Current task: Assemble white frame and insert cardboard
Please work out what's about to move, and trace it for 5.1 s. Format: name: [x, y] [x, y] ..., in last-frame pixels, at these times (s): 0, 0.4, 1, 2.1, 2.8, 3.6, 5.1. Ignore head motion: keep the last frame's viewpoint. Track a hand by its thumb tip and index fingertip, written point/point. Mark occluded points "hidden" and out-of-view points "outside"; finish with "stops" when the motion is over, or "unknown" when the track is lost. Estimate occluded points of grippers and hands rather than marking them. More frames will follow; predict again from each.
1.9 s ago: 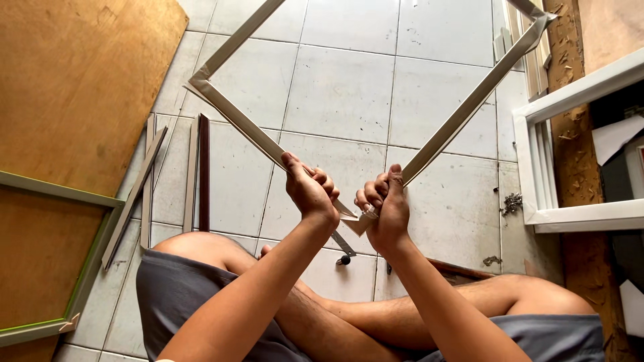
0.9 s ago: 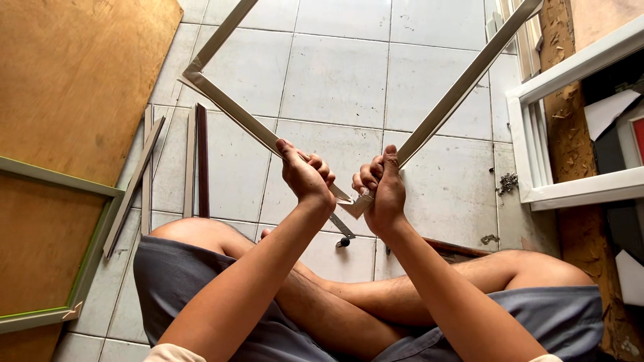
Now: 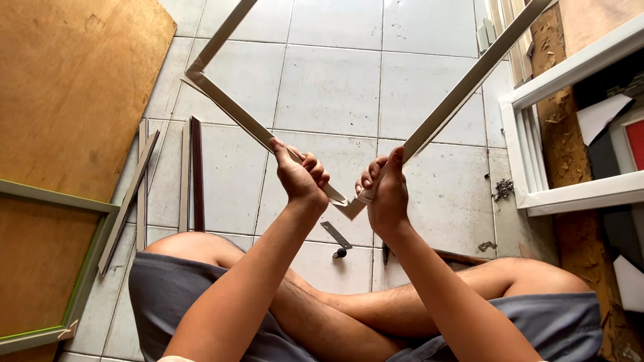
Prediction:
thin white picture frame: [364, 50] [385, 36] [206, 63] [201, 64] [210, 86] [215, 86] [219, 83]
small flat metal blade: [336, 235] [336, 235] [336, 235] [313, 203] [354, 205] [363, 173] [362, 133]
left hand: [271, 138]/[297, 160] [292, 123]/[301, 139] [203, 35]/[210, 54] [151, 79]/[179, 73] [195, 101]/[213, 100] [199, 102]/[216, 102] [198, 92]/[218, 93]
right hand: [407, 148]/[378, 172] [459, 116]/[415, 123] [313, 190]/[314, 185] [308, 202]/[317, 213] [362, 212]/[360, 207] [358, 181]/[359, 185] [361, 139]/[364, 142]

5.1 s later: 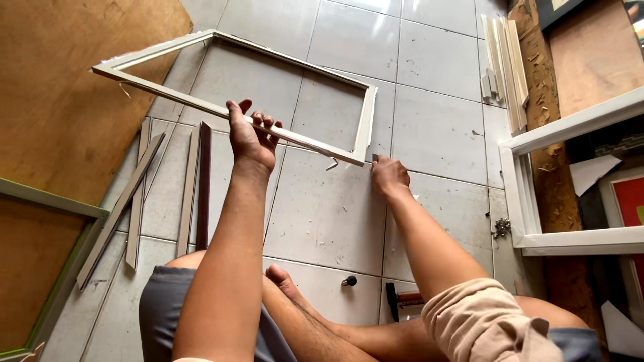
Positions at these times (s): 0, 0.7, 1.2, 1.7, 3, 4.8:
thin white picture frame: [252, 94] [249, 91] [248, 93] [251, 97] [261, 100] [268, 94]
small flat metal blade: [375, 159] [308, 178] [320, 198] [334, 222] [356, 216] [285, 203]
left hand: [229, 100]/[247, 103] [226, 98]/[246, 101] [232, 102]/[252, 106] [241, 105]/[259, 110] [246, 109]/[263, 117] [260, 109]/[270, 118]
right hand: [374, 165]/[375, 167] [316, 182]/[316, 188] [314, 178]/[318, 174] [339, 225]/[340, 232] [357, 220]/[360, 227] [295, 198]/[301, 200]

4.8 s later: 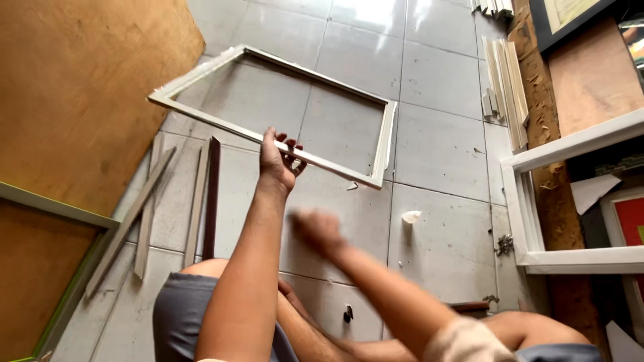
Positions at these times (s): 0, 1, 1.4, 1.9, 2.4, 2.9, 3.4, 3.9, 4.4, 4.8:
thin white picture frame: [285, 113] [340, 127] [351, 117] [362, 126] outside stops
small flat metal blade: [294, 216] [339, 267] stops
left hand: [274, 126]/[283, 134] [304, 151]/[286, 150] [352, 180]/[350, 189] [347, 219]/[351, 224] [419, 224]/[408, 213] outside outside outside outside outside
right hand: [304, 211]/[310, 213] [369, 201]/[355, 213] [375, 181]/[362, 197] [369, 205]/[356, 212] [401, 222]/[393, 211] outside/[636, 357] outside outside outside outside

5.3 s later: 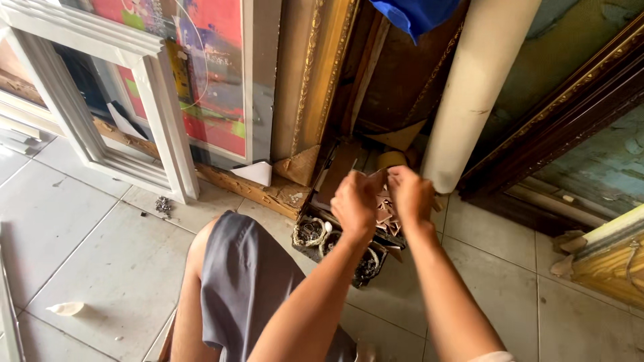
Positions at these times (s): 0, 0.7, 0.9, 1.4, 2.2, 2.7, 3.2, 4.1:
thin white picture frame: [6, 307] [6, 307] [6, 307] [6, 307] outside outside outside outside
brown cardboard strip: [376, 181] [351, 176] [261, 198] [98, 359] outside outside outside outside
left hand: [370, 186]/[361, 186] [325, 168]/[324, 163] [225, 201]/[225, 194] outside outside outside outside outside
right hand: [387, 179]/[386, 174] [366, 169]/[356, 171] [282, 203]/[266, 199] [69, 345]/[70, 341] outside outside [18, 290]/[26, 289] [156, 216]/[158, 219]

